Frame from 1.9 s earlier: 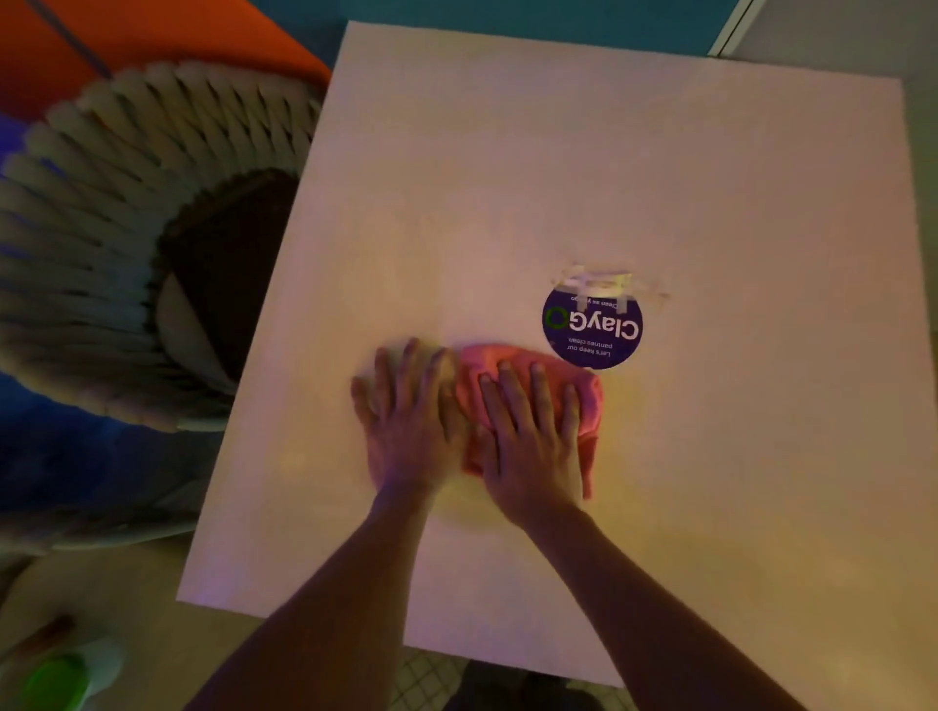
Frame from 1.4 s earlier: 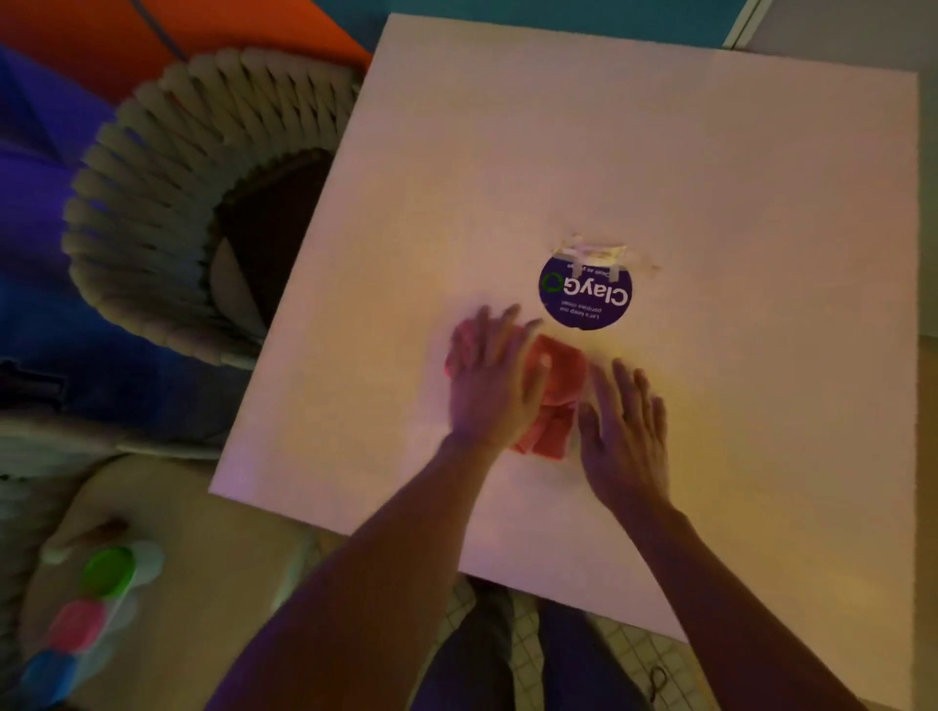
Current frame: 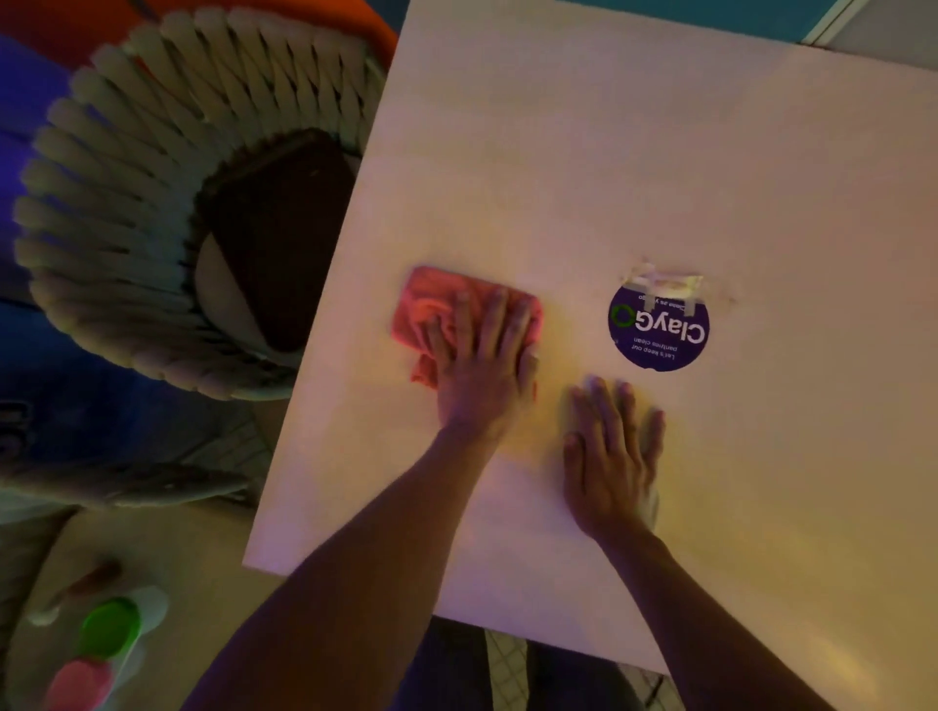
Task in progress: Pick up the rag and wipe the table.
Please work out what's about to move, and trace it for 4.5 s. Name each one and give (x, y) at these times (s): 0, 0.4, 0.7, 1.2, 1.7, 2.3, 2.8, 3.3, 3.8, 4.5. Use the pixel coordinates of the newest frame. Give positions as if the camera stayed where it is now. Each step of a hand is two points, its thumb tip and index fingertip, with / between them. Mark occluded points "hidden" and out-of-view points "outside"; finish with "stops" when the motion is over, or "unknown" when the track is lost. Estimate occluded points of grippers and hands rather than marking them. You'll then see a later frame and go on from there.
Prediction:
pink cloth rag: (466, 330) (426, 469) (419, 496) (430, 512) (372, 472) (196, 349) (202, 283) (302, 275) (322, 273) (308, 267)
left hand: (528, 353)/(519, 310) (475, 508)/(481, 460) (401, 462)/(408, 422) (402, 490)/(386, 464) (324, 467)/(314, 451) (128, 324)/(122, 307) (146, 260)/(151, 263) (269, 261)/(270, 259) (291, 264)/(285, 259) (285, 267)/(266, 246)
right hand: (579, 436)/(585, 390) (581, 440)/(585, 395) (501, 455)/(504, 427) (463, 490)/(461, 481) (417, 430)/(393, 420) (235, 281)/(224, 272) (221, 243)/(214, 228) (301, 251)/(312, 245) (328, 235)/(333, 230) (312, 236)/(317, 213)

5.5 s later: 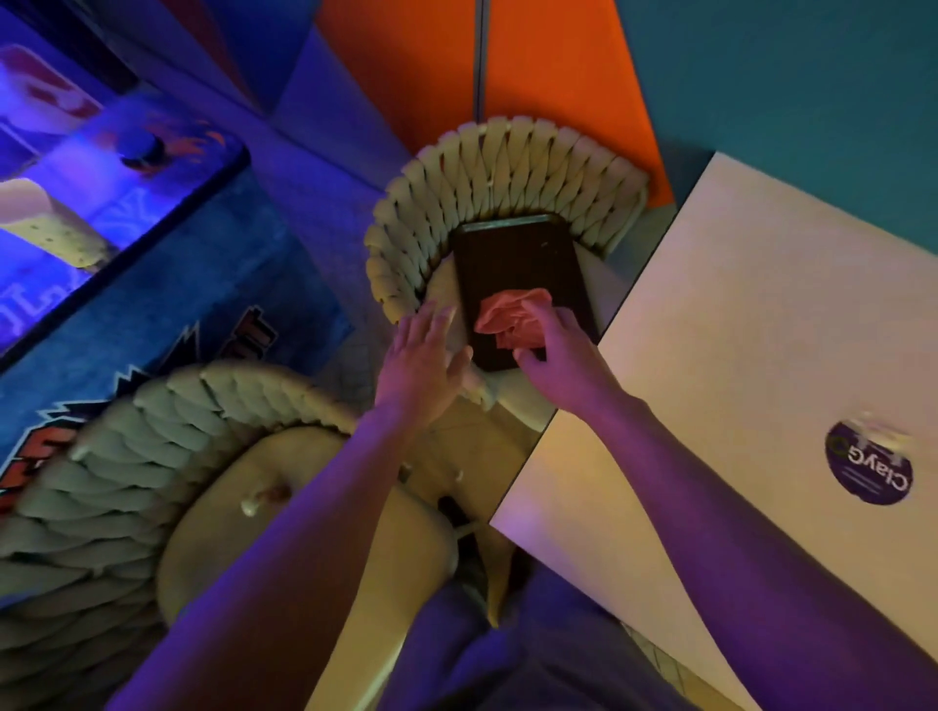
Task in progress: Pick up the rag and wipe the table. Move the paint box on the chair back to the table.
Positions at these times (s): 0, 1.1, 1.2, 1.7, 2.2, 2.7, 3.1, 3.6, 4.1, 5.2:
paint box with blue, pink and green lids: (248, 577) (248, 577) (248, 577) (248, 577) (250, 580) (283, 564) (346, 551) (562, 602) (926, 690) outside
left hand: (468, 348)/(449, 306) (306, 598)/(271, 563) (278, 618)/(242, 588) (195, 647)/(165, 629) (229, 616)/(184, 604) (273, 617)/(208, 567) (318, 610)/(264, 527) (506, 651)/(464, 536) outside/(830, 566) outside
right hand: (516, 351)/(524, 303) (375, 541)/(367, 478) (347, 554)/(340, 493) (279, 552)/(285, 510) (284, 546)/(302, 514) (320, 566)/(351, 505) (399, 589)/(442, 502) (629, 679)/(711, 582) outside outside

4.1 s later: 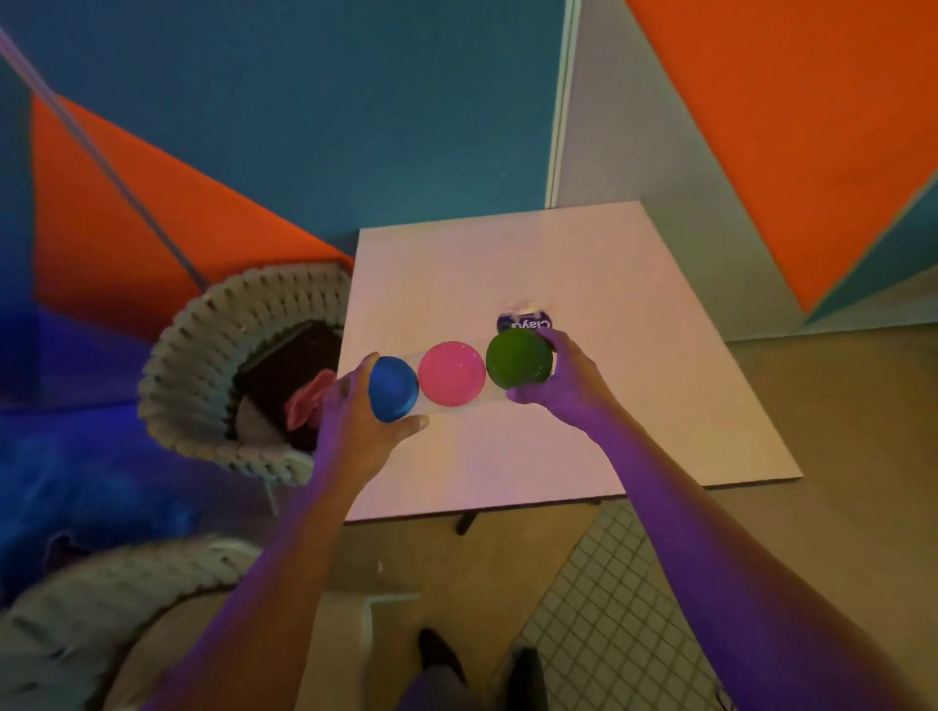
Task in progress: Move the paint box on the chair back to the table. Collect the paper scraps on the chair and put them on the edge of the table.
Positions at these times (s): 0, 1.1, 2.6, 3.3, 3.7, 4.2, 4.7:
paint box with blue, pink and green lids: (451, 374) (510, 168) (498, 213) stops
left hand: (435, 420)/(382, 354) (475, 177)/(451, 136) (482, 209)/(462, 191) (476, 213)/(459, 193) (486, 256)/(466, 236) (450, 382)/(417, 360) (335, 606)/(288, 604)
right hand: (507, 396)/(536, 334) (546, 175)/(583, 142) (529, 200)/(545, 183) (544, 211)/(558, 196) (538, 255)/(540, 239) (475, 375)/(463, 350) (338, 572)/(317, 542)

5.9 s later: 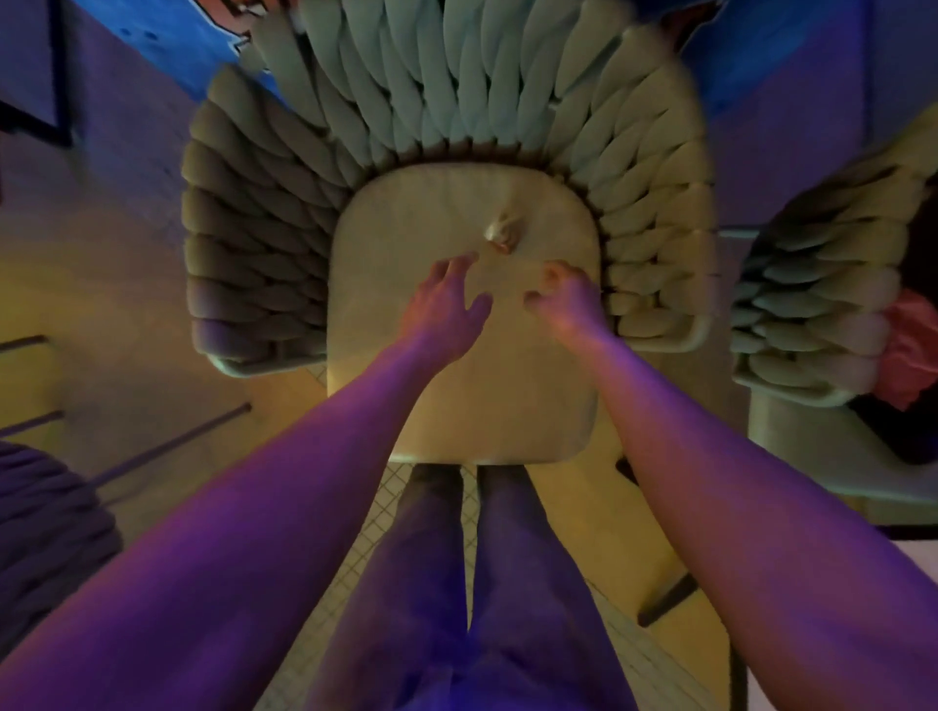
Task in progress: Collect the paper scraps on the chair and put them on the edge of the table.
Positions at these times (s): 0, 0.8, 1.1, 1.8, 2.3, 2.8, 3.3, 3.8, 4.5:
small white and brown bundle of scraps: (503, 232) (515, 227) (557, 236) (928, 477) outside outside outside outside outside
left hand: (486, 294)/(470, 253) (513, 227)/(512, 210) (557, 246)/(563, 206) outside outside outside outside outside outside
right hand: (522, 295)/(542, 271) (508, 248)/(511, 239) (548, 270)/(552, 261) (853, 515)/(896, 482) outside outside outside outside outside

